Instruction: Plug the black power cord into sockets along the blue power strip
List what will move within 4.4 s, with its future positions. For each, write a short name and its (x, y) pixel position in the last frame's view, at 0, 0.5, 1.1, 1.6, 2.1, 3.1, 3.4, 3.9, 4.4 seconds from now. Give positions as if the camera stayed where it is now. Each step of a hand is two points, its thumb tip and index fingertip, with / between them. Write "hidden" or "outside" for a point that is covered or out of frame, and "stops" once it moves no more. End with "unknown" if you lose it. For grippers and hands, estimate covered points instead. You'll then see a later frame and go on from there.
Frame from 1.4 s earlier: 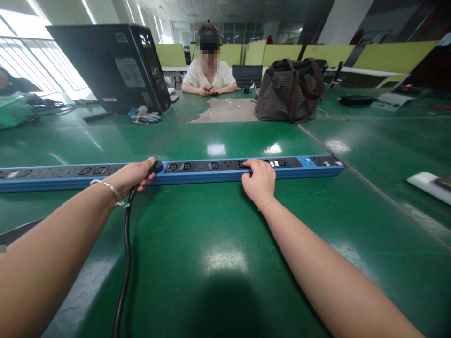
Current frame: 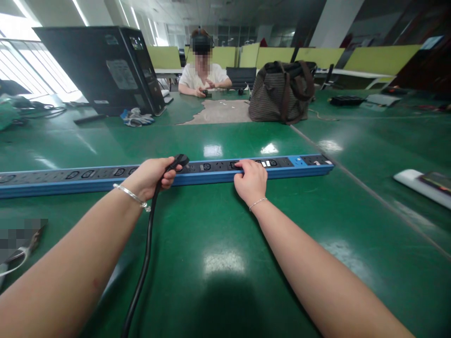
black power cord with plug: (149, 235) (157, 233) (160, 236) (162, 240) (162, 240) (164, 238) (164, 238) (164, 238) (168, 244)
left hand: (175, 161)/(180, 168) (182, 161)/(187, 169) (184, 162)/(189, 170) (186, 162)/(191, 169) (189, 163)/(193, 170) (174, 170)/(172, 174) (180, 181)/(176, 167) stops
right hand: (241, 174)/(235, 167) (241, 174)/(235, 167) (241, 174)/(234, 167) (241, 174)/(234, 167) (241, 174)/(234, 167) (238, 174)/(233, 165) (204, 182)/(198, 166) (184, 173)/(182, 165) (186, 175)/(182, 165)

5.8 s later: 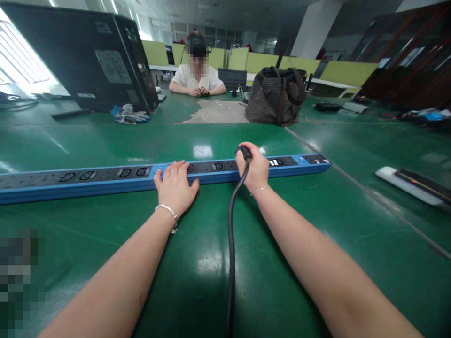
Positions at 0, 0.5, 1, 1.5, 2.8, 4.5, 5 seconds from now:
black power cord with plug: (231, 235) (292, 238) (284, 233) (285, 234) (275, 239) hidden hidden
right hand: (239, 153)/(239, 146) (270, 155)/(266, 152) (261, 154)/(259, 149) (261, 155)/(258, 149) (256, 163)/(253, 155) unknown

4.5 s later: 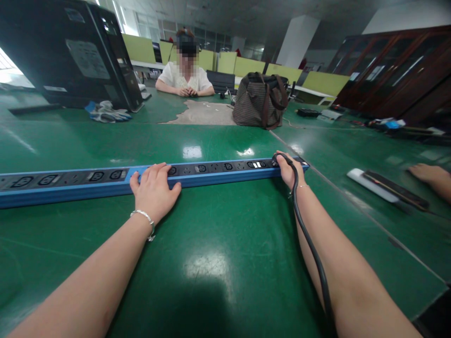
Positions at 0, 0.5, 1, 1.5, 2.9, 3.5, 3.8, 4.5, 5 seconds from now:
black power cord with plug: hidden hidden (303, 237) (300, 236) (316, 234) (313, 233) (309, 233) (318, 232) (308, 232)

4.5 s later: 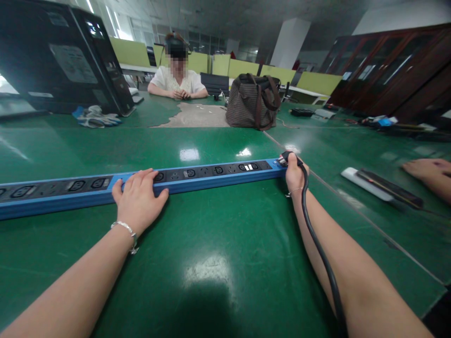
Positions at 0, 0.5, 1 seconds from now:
black power cord with plug: (313, 235) (303, 236) (299, 238)
right hand: (292, 154)/(283, 154) (270, 156)/(266, 155) (267, 161)/(265, 157)

